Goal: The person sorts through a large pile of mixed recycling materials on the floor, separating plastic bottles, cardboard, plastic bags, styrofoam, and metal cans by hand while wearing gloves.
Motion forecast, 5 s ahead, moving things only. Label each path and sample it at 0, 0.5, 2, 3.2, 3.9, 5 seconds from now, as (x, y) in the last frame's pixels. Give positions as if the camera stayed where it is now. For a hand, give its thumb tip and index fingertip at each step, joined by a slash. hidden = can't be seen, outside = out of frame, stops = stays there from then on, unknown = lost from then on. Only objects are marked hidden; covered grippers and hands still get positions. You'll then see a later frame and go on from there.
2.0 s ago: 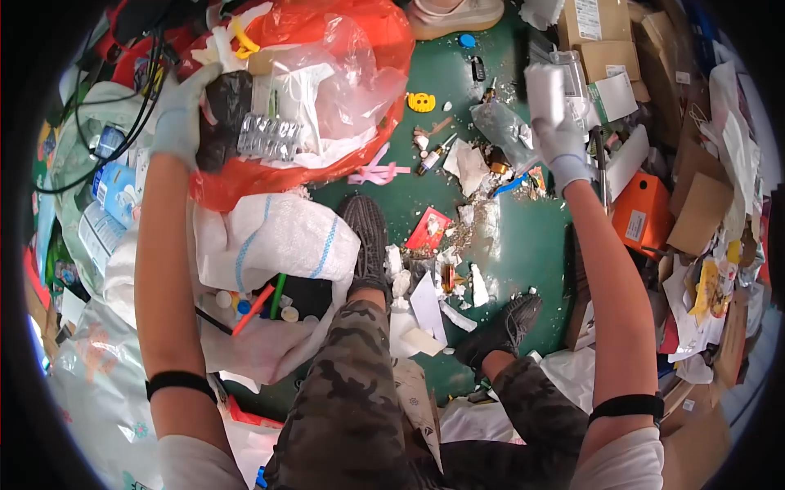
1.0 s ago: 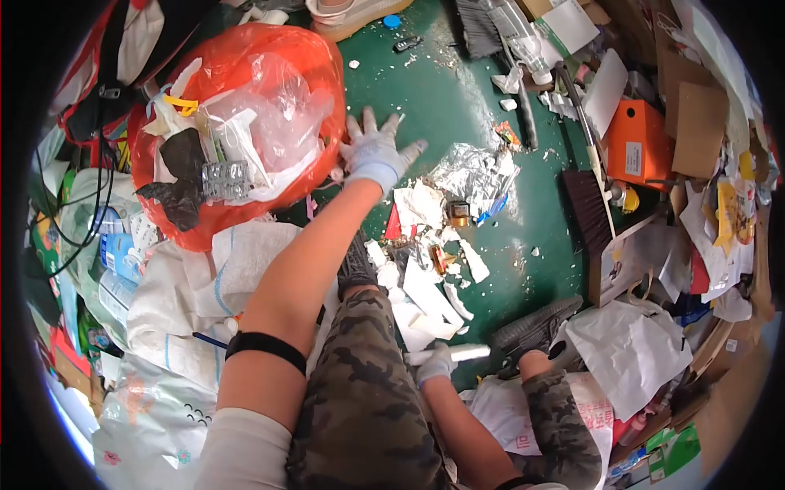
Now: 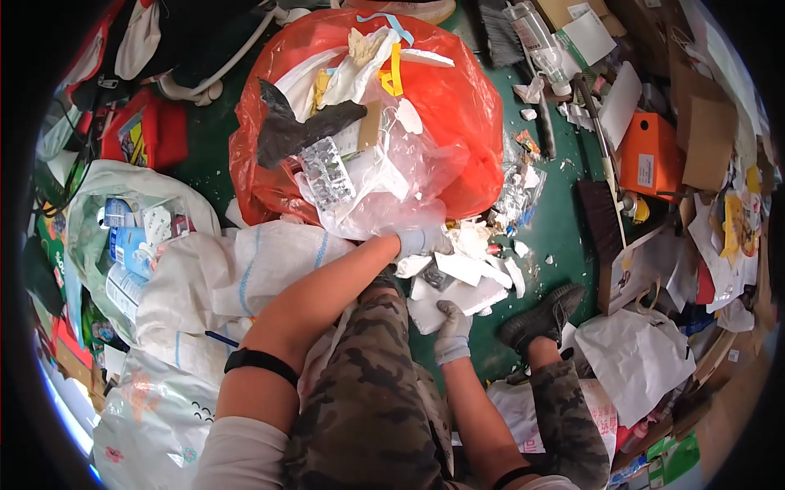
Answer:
red plastic trash bag: (368, 122) (368, 122) (271, 133) (251, 137) stops
white styrofoam slab: (457, 301) (558, 299) (278, 136) (250, 132) stops
rectangular white styrofoam slab: hidden hidden hidden (444, 55) (536, 172) (449, 320)
bunch of paper and foam scraps: (459, 265) (548, 250) hidden (216, 185) stops
crumpled clear plastic bag: (520, 190) (520, 190) (520, 190) (520, 190) (520, 195) (486, 259)
cream rectangular card: hidden hidden (430, 134) (430, 134) (470, 189) hidden
left hand: (455, 258)/(448, 236) (481, 276)/(494, 181) (134, 185)/(137, 180) (407, 205)/(395, 165) (432, 202)/(428, 158) (478, 248)/(486, 212)
right hand: (442, 303)/(444, 300) (511, 298)/(530, 276) (264, 163)/(262, 124) (461, 69)/(439, 46) (543, 198)/(547, 165) (441, 321)/(450, 318)

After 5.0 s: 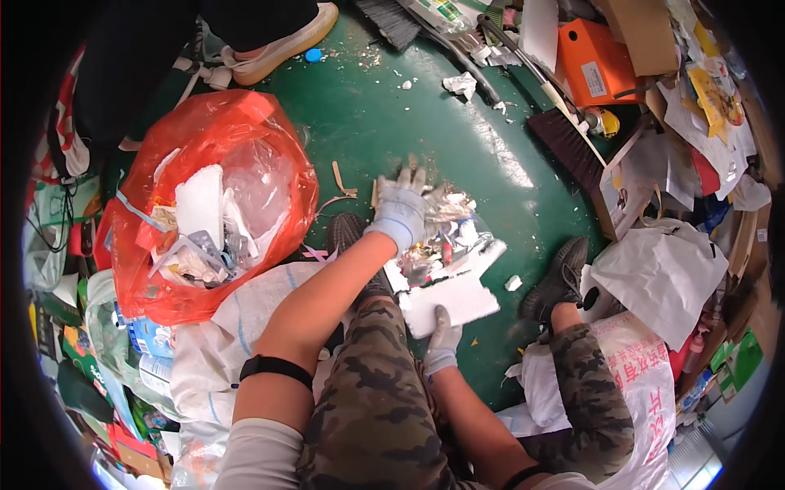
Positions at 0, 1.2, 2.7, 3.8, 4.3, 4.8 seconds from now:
rectangular white styrofoam slab: (449, 304) (198, 179) (477, 296) (225, 147) (364, 234) (445, 255)
crumpled clear plastic bag: (451, 233) (143, 160) (151, 179) stops
narrow white foam strip: (488, 257) (488, 257) (419, 265) (189, 214) stops
small white printed wrapper: hidden hidden hidden (339, 223) (386, 192) (415, 175)
left hand: (442, 225)/(438, 188) (162, 220)/(148, 211) (405, 223)/(402, 199) (148, 202)/(135, 190) (303, 170)/(294, 149) (412, 178)/(415, 151)
right hand: (440, 307)/(450, 301) (216, 214)/(225, 196) (468, 294)/(479, 283) (235, 195)/(244, 164) (371, 249)/(381, 225) (435, 255)/(447, 250)

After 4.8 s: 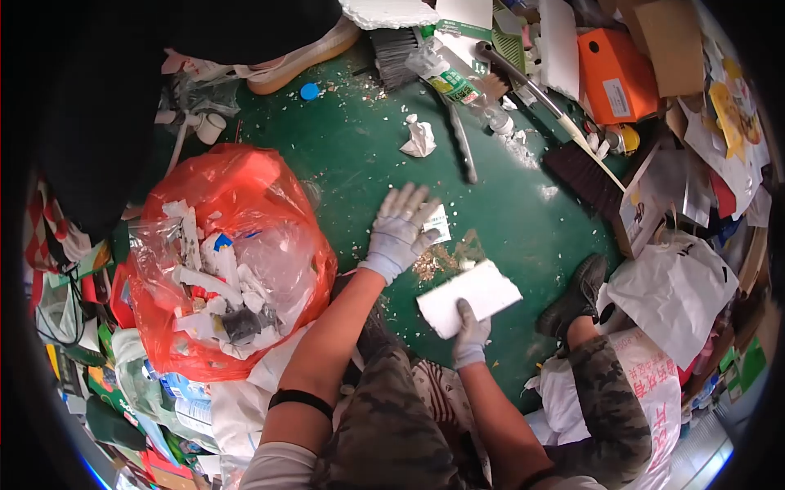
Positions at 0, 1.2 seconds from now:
rectangular white styrofoam slab: (469, 298) (306, 322)
left hand: (434, 231)/(435, 202) (281, 348)/(242, 303)
right hand: (459, 300)/(470, 291) (332, 345)/(334, 279)

